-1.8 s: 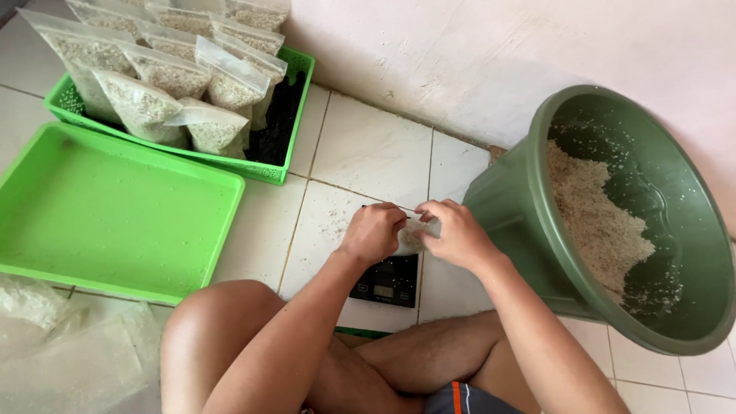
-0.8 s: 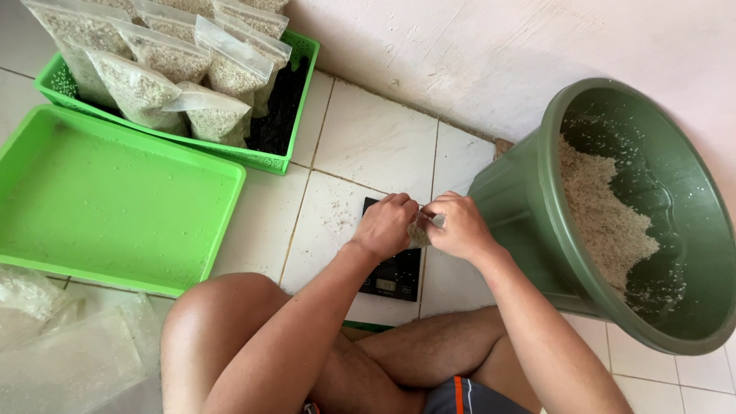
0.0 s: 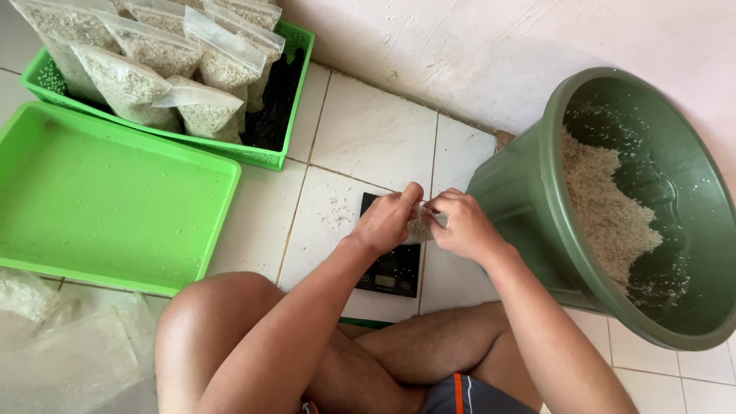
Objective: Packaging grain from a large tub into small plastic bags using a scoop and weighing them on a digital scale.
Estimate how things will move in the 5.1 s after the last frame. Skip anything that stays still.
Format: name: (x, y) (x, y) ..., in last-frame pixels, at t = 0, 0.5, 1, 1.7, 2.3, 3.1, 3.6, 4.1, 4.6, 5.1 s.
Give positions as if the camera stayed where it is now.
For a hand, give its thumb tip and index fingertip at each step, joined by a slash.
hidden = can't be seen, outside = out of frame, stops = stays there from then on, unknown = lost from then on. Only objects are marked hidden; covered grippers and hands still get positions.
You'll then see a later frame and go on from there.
clear zip bag of grain: (420, 227) (422, 228) (424, 229) (422, 228) (423, 228) (424, 230) (427, 229) (427, 229) (429, 232) (435, 228)
left hand: (417, 215)/(413, 201) (415, 217)/(421, 200) (413, 221)/(422, 202) (403, 217)/(423, 197) (408, 215)/(423, 199) (420, 220)/(424, 200) (421, 219)/(423, 203) (421, 220)/(426, 201) (422, 224)/(429, 204) (427, 221)/(432, 204)
right hand: (426, 218)/(425, 215) (428, 225)/(430, 218) (432, 227)/(433, 218) (426, 221)/(427, 214) (431, 224)/(432, 219) (428, 223)/(428, 216) (436, 227)/(437, 216) (431, 224)/(435, 220) (438, 227)/(438, 221) (450, 229)/(450, 219)

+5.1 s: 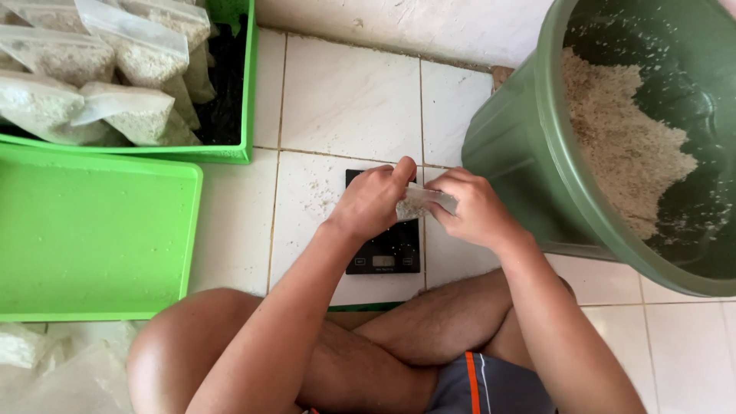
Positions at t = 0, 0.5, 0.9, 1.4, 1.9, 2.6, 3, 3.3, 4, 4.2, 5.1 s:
clear zip bag of grain: (412, 206) (415, 196) (417, 188) (420, 187) (420, 187) (423, 186) (423, 187) (422, 187) (422, 185) (421, 185) (408, 185)
left hand: (402, 198)/(404, 179) (407, 186)/(402, 198) (399, 191)/(397, 194) (398, 181)/(403, 189) (398, 181)/(410, 189) (403, 179)/(413, 187) (406, 178)/(410, 187) (408, 177)/(410, 187) (400, 177)/(412, 185) (403, 176)/(414, 183) (388, 179)/(388, 184)
right hand: (429, 203)/(427, 193) (430, 197)/(429, 193) (440, 191)/(442, 187) (439, 188)/(439, 186) (430, 187)/(431, 186) (449, 193)/(446, 187) (445, 190)/(442, 187) (442, 193)/(445, 173) (434, 191)/(449, 163) (433, 188)/(445, 167) (425, 192)/(440, 167)

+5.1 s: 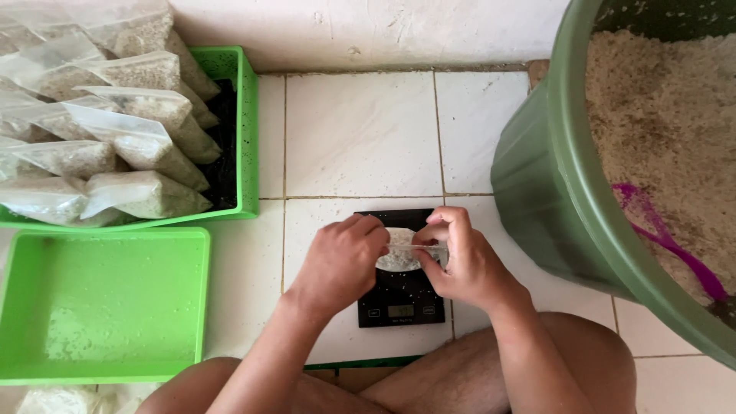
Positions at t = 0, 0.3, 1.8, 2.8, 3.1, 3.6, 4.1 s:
clear zip bag of grain: (398, 250) (396, 251) (555, 224) (646, 133) (649, 133) (650, 153) (649, 165)
left hand: (375, 244)/(376, 250) (373, 239)/(379, 250) (481, 265)/(465, 176) (562, 156)/(656, 68) (566, 155)/(662, 67) (565, 165)/(680, 86) (567, 172)/(687, 97)
right hand: (420, 253)/(432, 226) (417, 254)/(429, 221) (653, 259)/(717, 214) (658, 177)/(687, 146) (625, 208)/(650, 154) (698, 158)/(711, 164) (702, 161)/outside

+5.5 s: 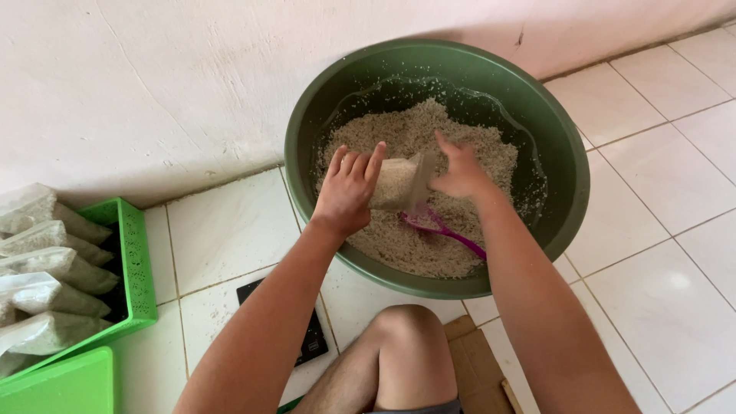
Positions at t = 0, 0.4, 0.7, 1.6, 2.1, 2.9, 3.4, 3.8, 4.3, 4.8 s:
clear zip bag of grain: (394, 183) (388, 174) (388, 172) (391, 167) (387, 167) (389, 184) (389, 192) (388, 196) (388, 193) (391, 187)
left hand: (356, 205)/(379, 143) (355, 204)/(363, 138) (354, 203)/(362, 137) (380, 165)/(376, 177) (369, 168)/(371, 178) (377, 181)/(376, 188) (381, 189)/(382, 194) (382, 193)/(380, 199) (381, 190)/(380, 197) (373, 188)/(380, 192)
right hand: (433, 185)/(437, 133) (430, 181)/(446, 140) (428, 181)/(445, 127) (442, 175)/(447, 176) (428, 185)/(440, 157) (440, 161)/(443, 161) (438, 149)/(451, 147) (439, 153)/(446, 153) (438, 163)/(445, 144) (429, 196)/(434, 157)

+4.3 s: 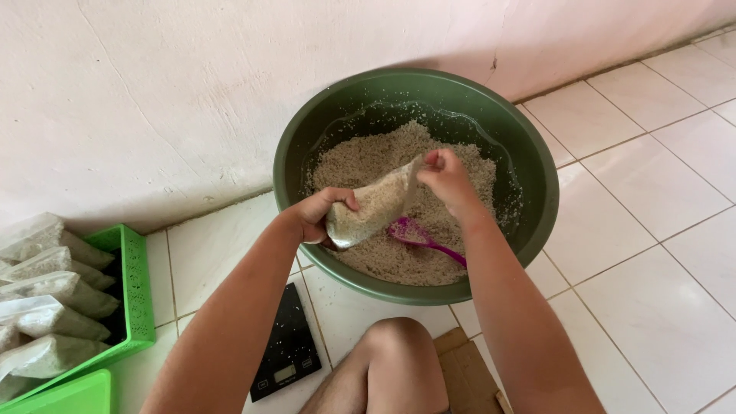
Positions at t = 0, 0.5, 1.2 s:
clear zip bag of grain: (370, 206) (371, 199) (389, 181)
left hand: (360, 202)/(363, 209) (352, 200)/(362, 205) (386, 216)/(369, 189)
right hand: (416, 176)/(423, 158) (411, 208)/(415, 171) (411, 186)/(408, 181)

